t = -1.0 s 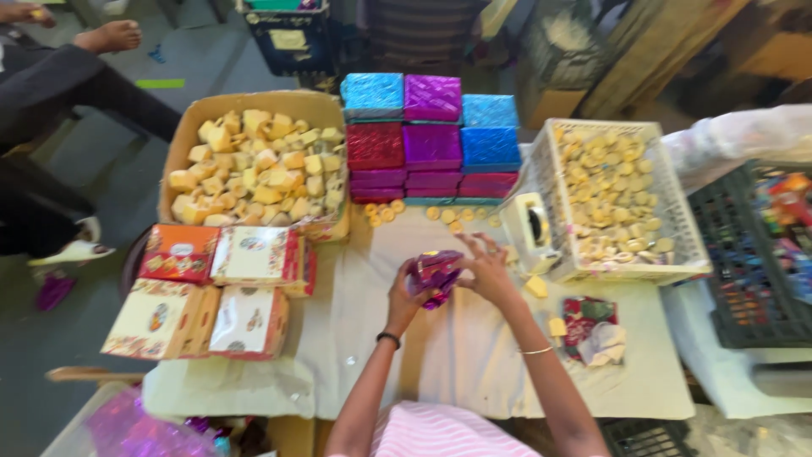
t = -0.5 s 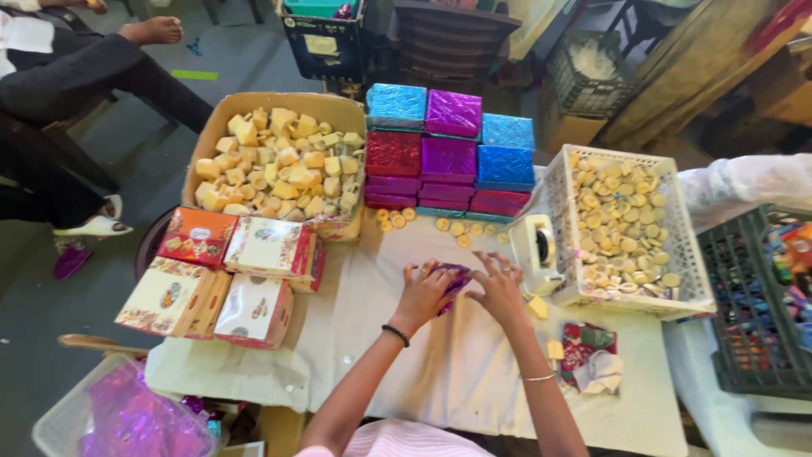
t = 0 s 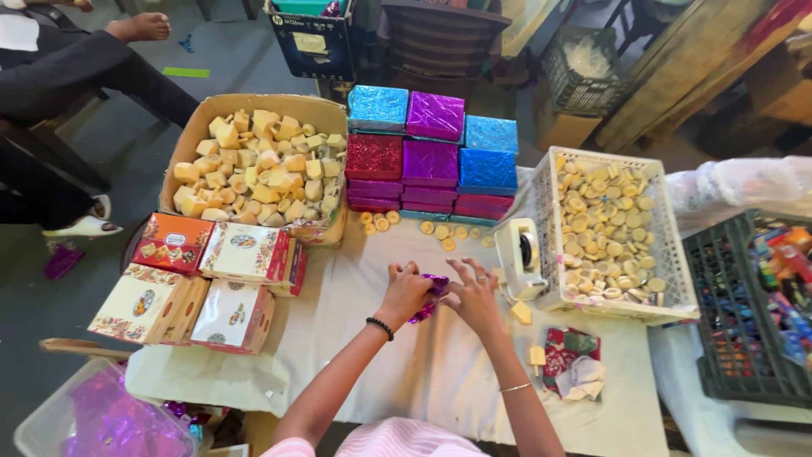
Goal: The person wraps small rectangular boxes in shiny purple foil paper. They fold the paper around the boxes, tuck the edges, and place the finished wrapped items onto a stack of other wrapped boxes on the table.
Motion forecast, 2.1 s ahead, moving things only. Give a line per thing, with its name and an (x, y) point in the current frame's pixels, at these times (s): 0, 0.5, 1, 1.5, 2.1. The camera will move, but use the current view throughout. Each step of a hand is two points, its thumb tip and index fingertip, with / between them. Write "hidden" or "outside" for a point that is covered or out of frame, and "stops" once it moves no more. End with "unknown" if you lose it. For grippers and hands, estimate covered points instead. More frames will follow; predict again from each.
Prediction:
small box in shiny purple foil: (430, 294) (424, 296) (414, 298) stops
left hand: (432, 296)/(427, 293) (430, 289)/(432, 285) (426, 279)/(420, 281) (436, 274)/(418, 282) (437, 287)/(425, 276)
right hand: (441, 303)/(445, 293) (438, 306)/(436, 297) (422, 303)/(429, 284) (415, 291)/(432, 266) (422, 288)/(426, 280)

